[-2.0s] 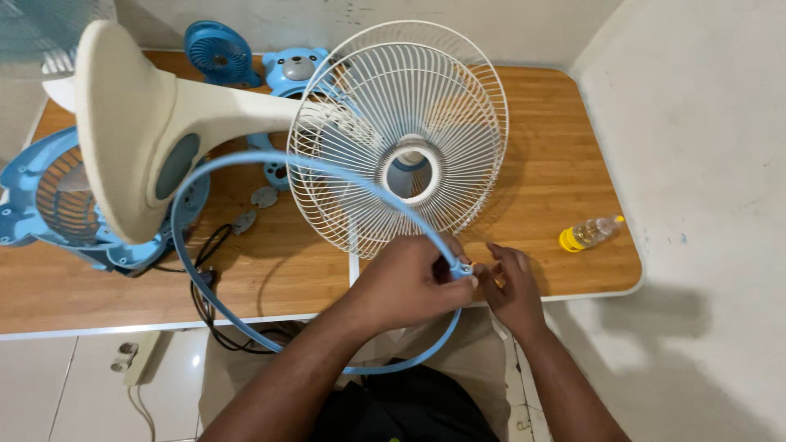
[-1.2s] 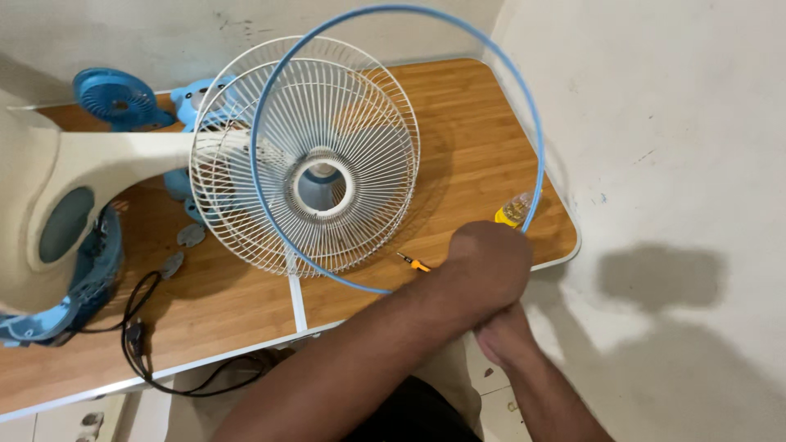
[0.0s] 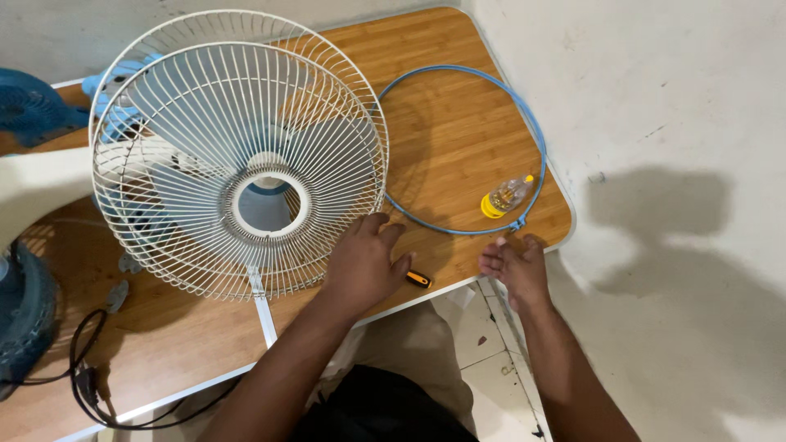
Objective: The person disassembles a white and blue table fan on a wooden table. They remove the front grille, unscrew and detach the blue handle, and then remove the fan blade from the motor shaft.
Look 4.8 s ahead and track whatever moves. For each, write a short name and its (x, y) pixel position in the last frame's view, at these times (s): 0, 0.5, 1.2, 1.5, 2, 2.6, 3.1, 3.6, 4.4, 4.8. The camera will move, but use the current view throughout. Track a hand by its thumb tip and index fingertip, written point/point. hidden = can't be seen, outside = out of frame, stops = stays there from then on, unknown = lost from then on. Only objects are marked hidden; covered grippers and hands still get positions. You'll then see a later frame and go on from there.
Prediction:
white wire front grille: (248, 178) (256, 188) (263, 197) (266, 194) (271, 163) (421, 86) (538, 37) (498, 19) (439, 80) (420, 91)
left hand: (410, 256)/(400, 227) (212, 241)/(149, 228) (197, 266)/(143, 247) (183, 270)/(164, 258) (99, 260)/(164, 275) (558, 184)/(547, 174) (284, 252)/(286, 236) (239, 267)/(242, 260) (214, 282)/(219, 277) (196, 278)/(183, 271)
right hand: (502, 240)/(519, 235) (404, 235)/(417, 214) (288, 286)/(278, 240) (289, 296)/(275, 245) (347, 283)/(326, 214) (517, 211)/(534, 169) (561, 190)/(605, 150) (536, 122)/(560, 94) (465, 137)/(461, 131) (460, 148)/(464, 154)

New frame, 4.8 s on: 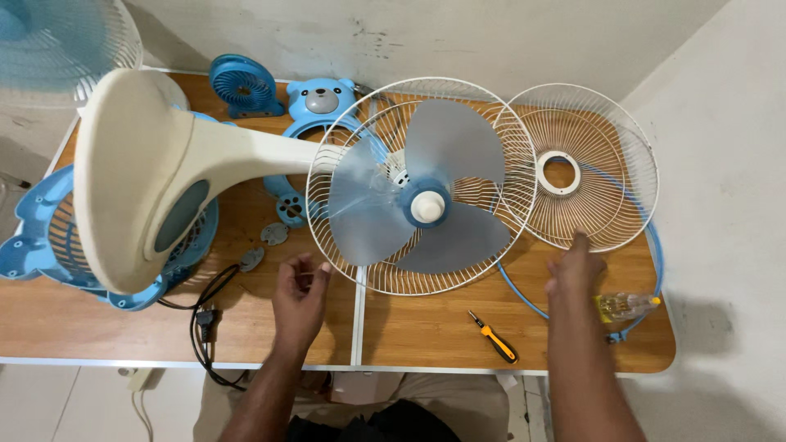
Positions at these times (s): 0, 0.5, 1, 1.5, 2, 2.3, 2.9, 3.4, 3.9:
left hand: (327, 266)/(315, 256) (356, 249)/(303, 208) (370, 259)/(327, 204) (413, 267)/(387, 204) (421, 251)/(401, 189) (423, 248)/(399, 188) (417, 246)/(397, 184) (421, 246)/(399, 187) (428, 250)/(398, 192)
right hand: (583, 231)/(581, 237) (424, 203)/(448, 224) (418, 204)/(450, 208) (416, 201)/(450, 209) (418, 204)/(448, 209) (419, 206)/(449, 210) (419, 195)/(448, 208) (413, 195)/(446, 203) (413, 199)/(444, 207)

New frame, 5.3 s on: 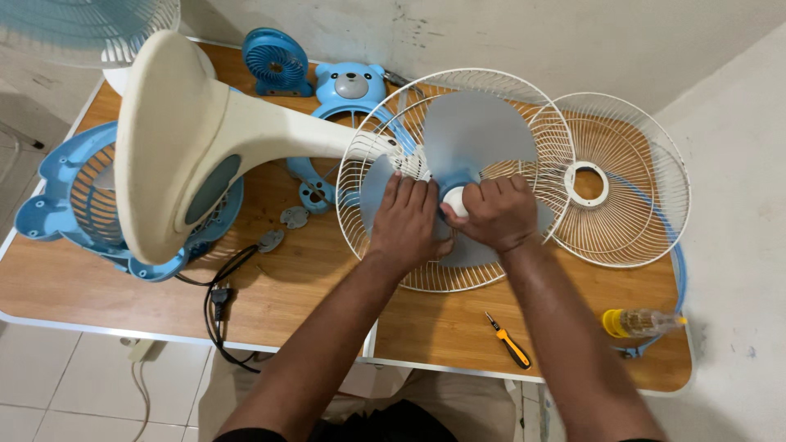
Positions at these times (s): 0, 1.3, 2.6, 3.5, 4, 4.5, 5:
left hand: (450, 245)/(430, 179) (438, 262)/(420, 211) (449, 256)/(429, 209) stops
right hand: (444, 202)/(478, 206) (461, 214)/(485, 209) (454, 226)/(464, 201) (449, 222)/(468, 197) (456, 217)/(479, 203) stops

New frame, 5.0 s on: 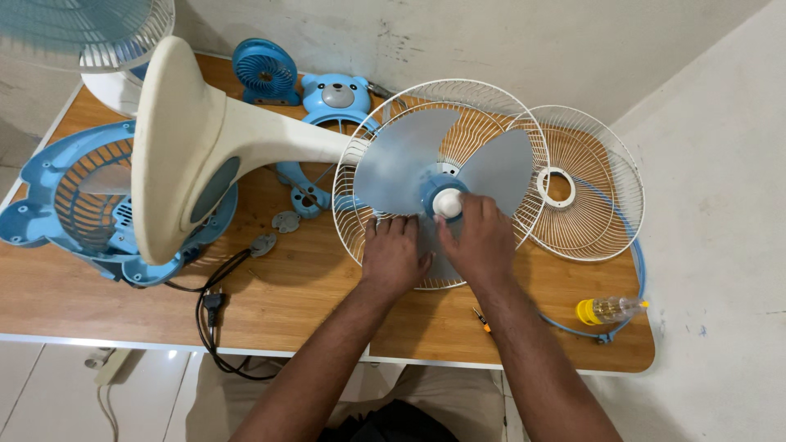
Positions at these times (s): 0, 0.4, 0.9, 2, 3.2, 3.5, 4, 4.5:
right hand: (439, 220)/(460, 196) (443, 219)/(453, 196) (439, 213)/(463, 216) (437, 216)/(471, 204) (439, 218)/(465, 193) (458, 227)/(445, 196) (448, 219)/(445, 193) (454, 229)/(439, 206)

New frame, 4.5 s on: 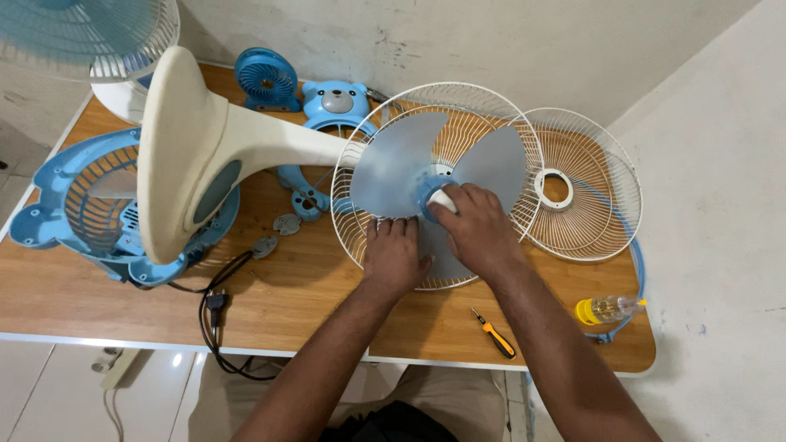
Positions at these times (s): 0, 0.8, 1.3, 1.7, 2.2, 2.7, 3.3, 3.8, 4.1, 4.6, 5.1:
left hand: (430, 262)/(410, 216) (434, 252)/(415, 214) (439, 225)/(440, 203) (440, 214)/(448, 203) (442, 225)/(442, 197) (445, 230)/(438, 177) (445, 231)/(454, 181) (449, 230)/(456, 187) (444, 227)/(450, 181) (445, 227)/(449, 184) (448, 233)/(449, 194)
right hand: (451, 230)/(436, 206) (439, 222)/(457, 205) (451, 228)/(450, 197) (459, 225)/(460, 213) (448, 225)/(457, 201) (448, 226)/(455, 200) (443, 236)/(461, 209) (447, 239)/(460, 212) (453, 223)/(456, 205) stops

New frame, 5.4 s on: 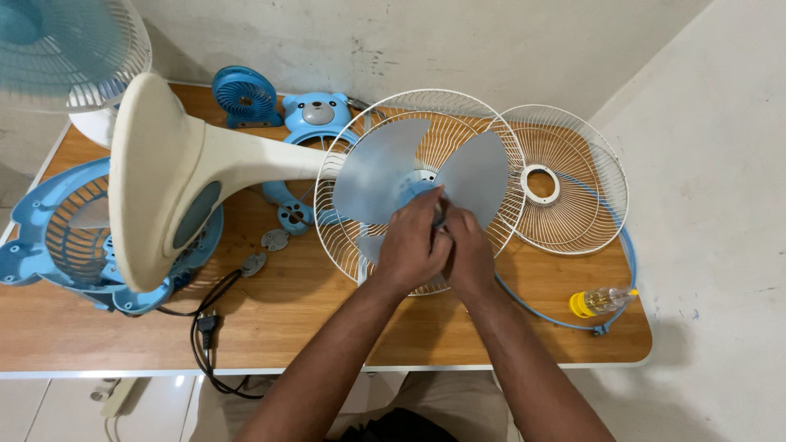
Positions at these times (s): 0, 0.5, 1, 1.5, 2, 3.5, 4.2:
white blade cap nut: (436, 208) (437, 208) (434, 211) (484, 240) (493, 299) hidden hidden
left hand: (440, 233)/(439, 187) (428, 229)/(420, 192) (426, 230)/(418, 192) (424, 235)/(420, 197) (411, 266)/(411, 243) (426, 215)/(413, 199) (382, 244)/(395, 214)
right hand: (436, 232)/(443, 202) (429, 219)/(453, 206) (429, 232)/(436, 205) (477, 245)/(496, 244) (485, 304)/(501, 294) (433, 207)/(443, 238) (431, 228)/(427, 179)

